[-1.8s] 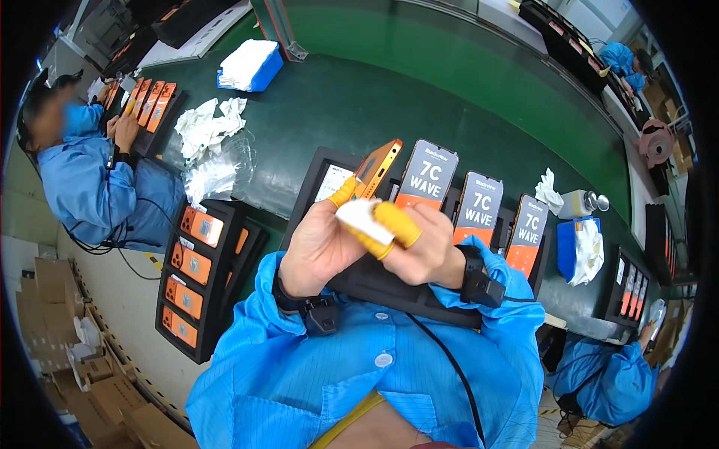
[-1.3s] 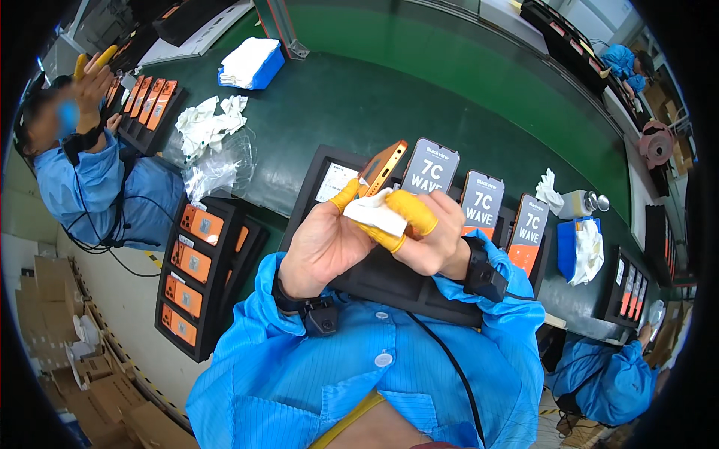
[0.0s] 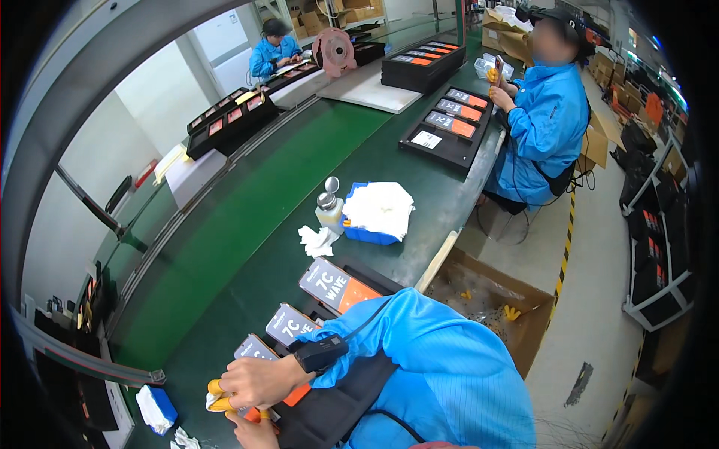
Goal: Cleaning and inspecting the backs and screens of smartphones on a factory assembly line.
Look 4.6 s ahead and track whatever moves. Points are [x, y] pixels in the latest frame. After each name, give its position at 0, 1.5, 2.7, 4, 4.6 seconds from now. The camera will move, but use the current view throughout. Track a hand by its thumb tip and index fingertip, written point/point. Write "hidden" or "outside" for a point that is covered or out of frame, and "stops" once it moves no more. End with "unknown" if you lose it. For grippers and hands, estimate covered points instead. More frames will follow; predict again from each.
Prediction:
orange smartphone with 7C WAVE screen film: [254, 413] [229, 406] stops
white cleaning wipe: [213, 398] [223, 356] [285, 332] [281, 325] [276, 341]
left hand: [259, 403]/[234, 410] [321, 412]/[288, 403] [280, 343]/[276, 336] [269, 354]/[277, 347] [257, 347]/[266, 331]
right hand: [247, 407]/[238, 400] [251, 355]/[219, 368] [282, 325]/[278, 332] [278, 300]/[271, 305] [281, 308]/[273, 313]

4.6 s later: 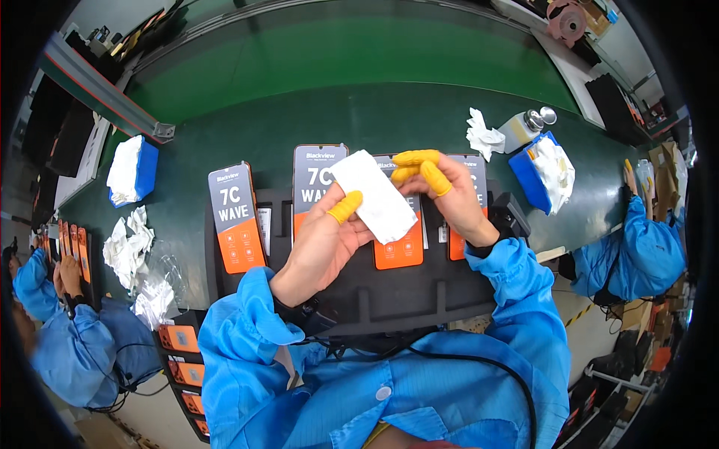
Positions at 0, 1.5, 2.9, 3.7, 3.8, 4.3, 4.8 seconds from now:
white cleaning wipe: [374, 196] [520, 103] [434, 146] [422, 168] [417, 232] [409, 160] [390, 152]
left hand: [348, 186]/[366, 174] [395, 335]/[404, 306] [428, 326]/[413, 285] [432, 324]/[406, 283] [431, 323]/[409, 287] [435, 320]/[409, 289] [435, 313]/[412, 276]
right hand: [419, 167]/[396, 163] [533, 117]/[532, 107] [452, 157]/[456, 142] [441, 188]/[442, 178] [439, 243]/[434, 231] [433, 179]/[428, 166] [414, 157]/[402, 143]

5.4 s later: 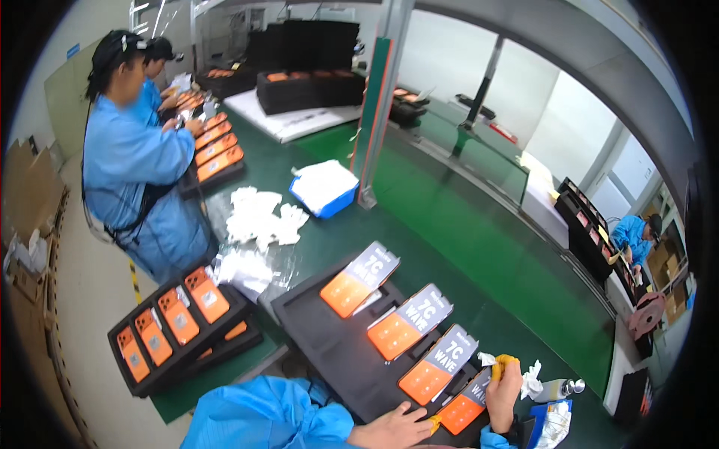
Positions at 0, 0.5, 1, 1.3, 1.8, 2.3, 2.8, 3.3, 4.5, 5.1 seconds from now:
white cleaning wipe: [488, 359] [485, 396] [435, 416] [489, 365] [497, 362] [469, 379] [418, 420] [495, 350] [437, 320] [391, 377]
left hand: [414, 446]/[427, 433] outside/[431, 431] outside/[418, 433] outside/[418, 426] [407, 447]/[417, 425] [409, 446]/[411, 429] [397, 436]/[408, 421] [407, 415]/[413, 400] [384, 415]/[380, 406] [386, 417]/[379, 409]
right hand: [496, 370]/[499, 363] [491, 399]/[493, 391] [448, 432]/[450, 417] [494, 380]/[498, 371] [501, 380]/[505, 371] [478, 394]/[482, 382] [433, 433]/[431, 420] [495, 363]/[499, 354] [449, 342]/[450, 329] [410, 391]/[411, 382]

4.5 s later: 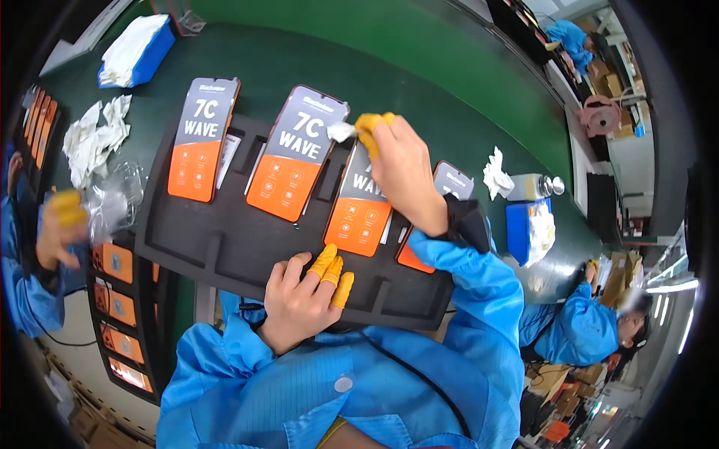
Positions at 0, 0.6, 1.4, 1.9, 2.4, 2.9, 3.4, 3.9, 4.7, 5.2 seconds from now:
white cleaning wipe: [342, 131] [320, 229] [353, 129] [320, 248] [356, 262] [412, 169] [333, 93] [314, 116] [310, 100] [288, 115]
black foam phone tray: [306, 228] [306, 228] [306, 228] [306, 228] [306, 228] [306, 229] [328, 232] [312, 234] stops
left hand: [338, 280]/[326, 273] [341, 281]/[328, 276] [342, 278]/[328, 276] [342, 283]/[332, 275] [335, 281]/[333, 263] [268, 252]/[254, 263] [311, 268]/[300, 242] [309, 266]/[294, 262] [312, 267]/[296, 263] [313, 267]/[300, 262]
right hand: [372, 154]/[365, 137] [352, 236]/[346, 226] [377, 136]/[375, 125] [353, 254]/[341, 244] [380, 266]/[383, 263] [424, 183]/[429, 171] [353, 107]/[355, 94] [339, 128]/[334, 112] [337, 116]/[334, 103] [319, 123]/[311, 109]

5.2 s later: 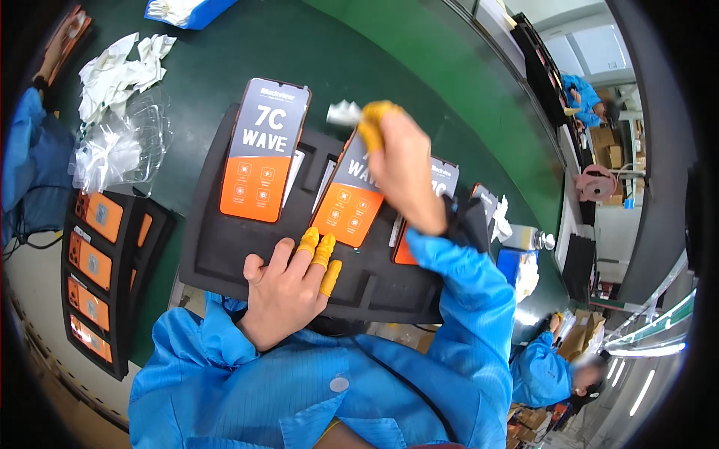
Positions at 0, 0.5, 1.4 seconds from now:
white cleaning wipe: [345, 114] [339, 202] [322, 241]
left hand: [327, 269]/[316, 261] [330, 265]/[318, 262] [236, 225]/[227, 202]
right hand: [372, 132]/[369, 116] [360, 220]/[362, 206] [356, 242]/[352, 239]

